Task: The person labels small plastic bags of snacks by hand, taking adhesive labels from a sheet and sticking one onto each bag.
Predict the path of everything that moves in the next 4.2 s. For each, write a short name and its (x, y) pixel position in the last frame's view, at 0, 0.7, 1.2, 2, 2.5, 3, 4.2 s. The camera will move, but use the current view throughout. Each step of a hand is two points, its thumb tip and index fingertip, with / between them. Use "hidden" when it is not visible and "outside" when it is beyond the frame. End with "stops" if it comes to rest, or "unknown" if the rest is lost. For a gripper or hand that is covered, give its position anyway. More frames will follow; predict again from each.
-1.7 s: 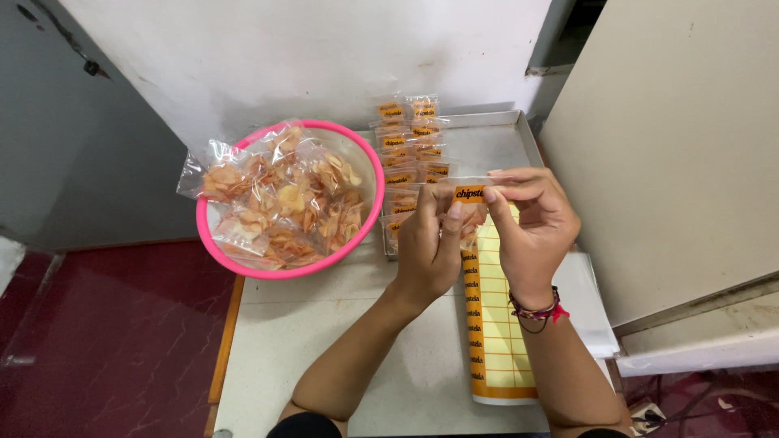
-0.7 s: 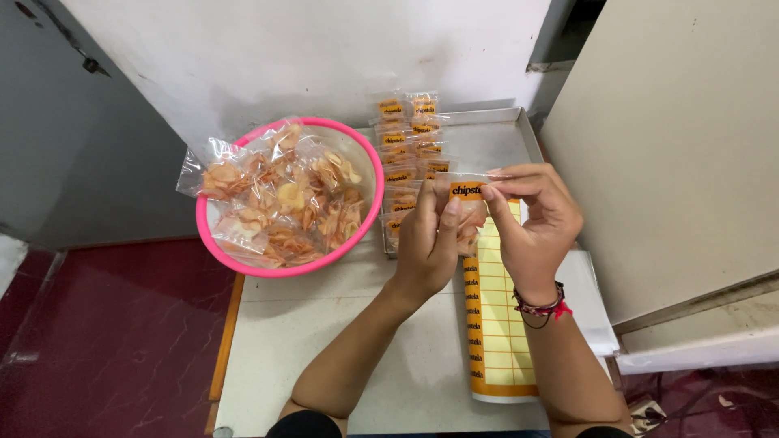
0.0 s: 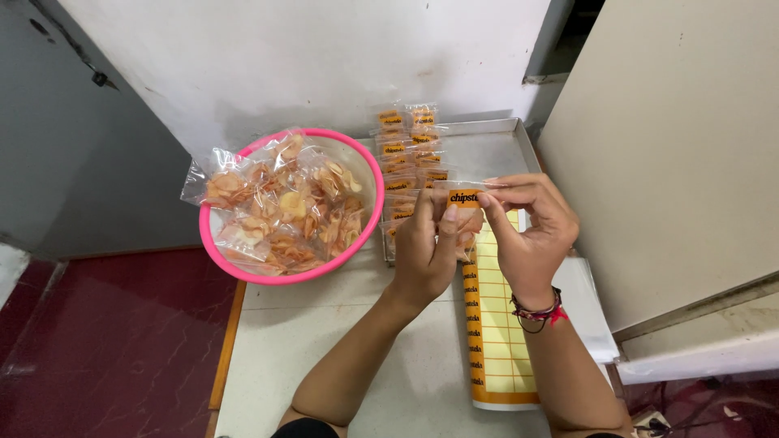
small clear snack bag with orange label: (466, 219) (464, 220) (466, 220) (462, 222) (465, 223) (467, 238) (475, 235)
left hand: (447, 210)/(456, 208) (447, 210)/(455, 210) (447, 212)/(456, 213) (458, 202)/(455, 199) (461, 203)/(461, 192) (458, 211)/(460, 209) (470, 230)/(467, 211)
right hand: (480, 190)/(490, 194) (477, 188)/(487, 193) (483, 191)/(492, 176) (465, 205)/(474, 177) (474, 200)/(475, 198) (477, 211)/(490, 220) (491, 203)/(498, 213)

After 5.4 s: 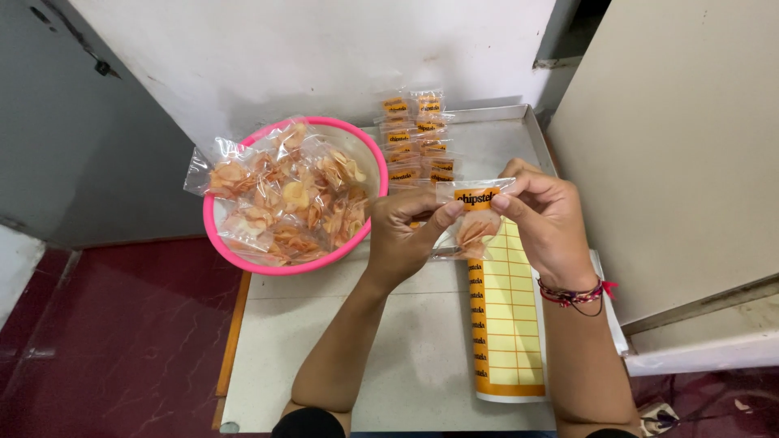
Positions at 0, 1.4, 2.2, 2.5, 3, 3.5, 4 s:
left hand: (462, 200)/(462, 212) (475, 207)/(458, 220) (477, 216)/(469, 212) (478, 219)/(473, 212) (482, 222)/(479, 208) (483, 213)/(482, 207) (484, 214)/(483, 211)
right hand: (491, 196)/(503, 210) (483, 196)/(486, 199) (472, 209)/(470, 182) (469, 214)/(473, 211) (476, 210)/(481, 212) (464, 217)/(467, 188) (461, 209)/(464, 208)

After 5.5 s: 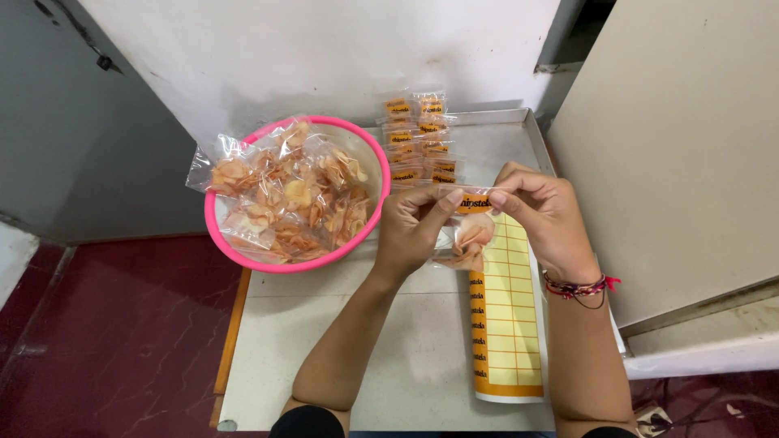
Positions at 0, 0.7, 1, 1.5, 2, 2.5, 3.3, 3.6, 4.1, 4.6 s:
small clear snack bag with orange label: (467, 227) (476, 219) (476, 219) (473, 220) (470, 217) (469, 214) (469, 210) stops
left hand: (466, 188)/(472, 200) (481, 206)/(472, 209) (479, 206)/(474, 211) (469, 204)/(469, 210) (465, 200)/(465, 208) (463, 196)/(463, 204) (454, 190)/(461, 193) (459, 187)/(461, 186) (450, 181)/(456, 186) (442, 177)/(459, 186)
right hand: (488, 192)/(489, 207) (493, 186)/(492, 197) (482, 206)/(489, 200) (483, 203)/(492, 204) (481, 198)/(491, 204) (480, 194)/(485, 196) (485, 186)/(482, 191) (480, 188)/(479, 182) (480, 185)/(481, 184) (490, 183)/(488, 177)

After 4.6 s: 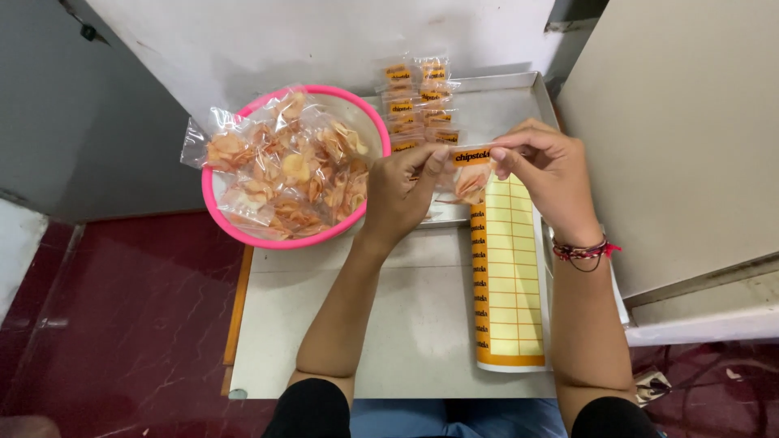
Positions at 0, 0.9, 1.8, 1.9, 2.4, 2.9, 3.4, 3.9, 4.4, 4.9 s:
small clear snack bag with orange label: (469, 175) (465, 180) (465, 186) (464, 186) (481, 178) (472, 154) (449, 178) (448, 175) (446, 180) (441, 178)
left hand: (441, 146)/(459, 155) (463, 166)/(455, 172) (452, 162)/(462, 163) (451, 161)/(462, 162) (447, 161)/(469, 164) (399, 151)/(425, 141) (402, 158)/(410, 152) (414, 172)/(414, 158) (416, 175)/(414, 160) (417, 178)/(413, 161)
right hand: (493, 152)/(491, 145) (477, 170)/(481, 154) (481, 163)/(482, 163) (483, 162)/(483, 163) (504, 156)/(500, 153) (500, 146)/(499, 134) (471, 169)/(468, 160) (469, 161)/(465, 155) (460, 184)/(462, 167) (462, 174)/(459, 158)

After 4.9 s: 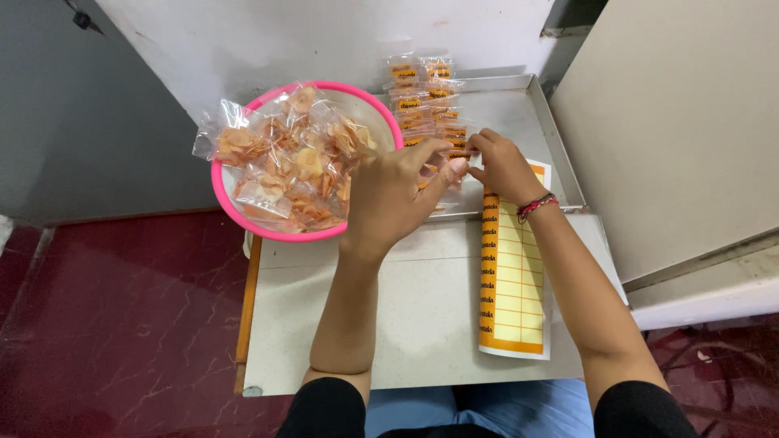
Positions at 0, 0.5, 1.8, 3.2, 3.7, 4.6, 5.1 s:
yellow and orange label sheet: (516, 258) (516, 258) (516, 258) (514, 251) (505, 236) (521, 236) (527, 237)
left hand: (459, 164)/(452, 148) (459, 166)/(448, 151) (464, 168)/(455, 152) (494, 275)/(484, 272) (485, 312)/(488, 256) (505, 358)/(500, 261) (503, 359)/(504, 274)
right hand: (473, 168)/(470, 152) (473, 168)/(470, 149) (469, 172)/(474, 154) (520, 287)/(540, 262) (502, 310)/(521, 263) (528, 322)/(531, 255) (530, 315)/(524, 256)

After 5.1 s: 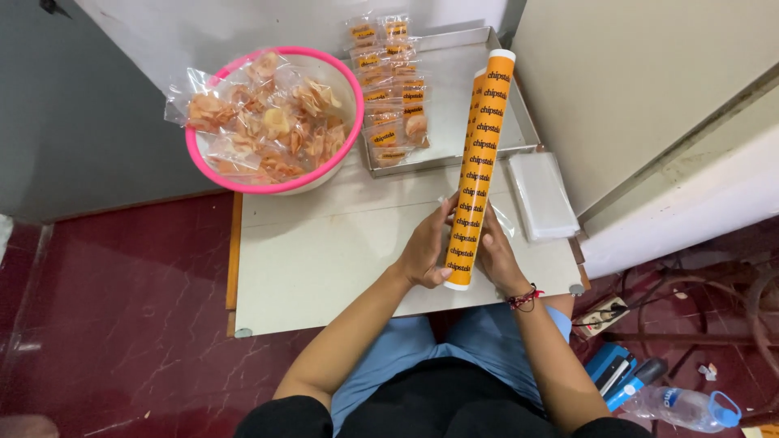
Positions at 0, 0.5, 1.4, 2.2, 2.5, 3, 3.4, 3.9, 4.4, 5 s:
yellow and orange label sheet: (480, 173) (537, 147) (515, 137) (497, 145) (496, 146) (492, 151) (490, 153) (487, 148) (484, 152) (473, 135)
left hand: (457, 277)/(451, 200) (452, 232)/(462, 206) (452, 228)/(450, 194) (456, 232)/(450, 202) (449, 226)/(449, 204) (453, 230)/(448, 207) (459, 232)/(448, 205) (456, 224)/(439, 193) (449, 212)/(437, 186) (443, 210)/(428, 179)
right hand: (479, 237)/(476, 189) (497, 212)/(527, 181) (477, 220)/(523, 183) (482, 217)/(522, 185) (481, 218)/(518, 186) (479, 219)/(514, 186) (481, 217)/(522, 187) (479, 216)/(525, 183) (489, 221)/(498, 190) (436, 220)/(456, 186)

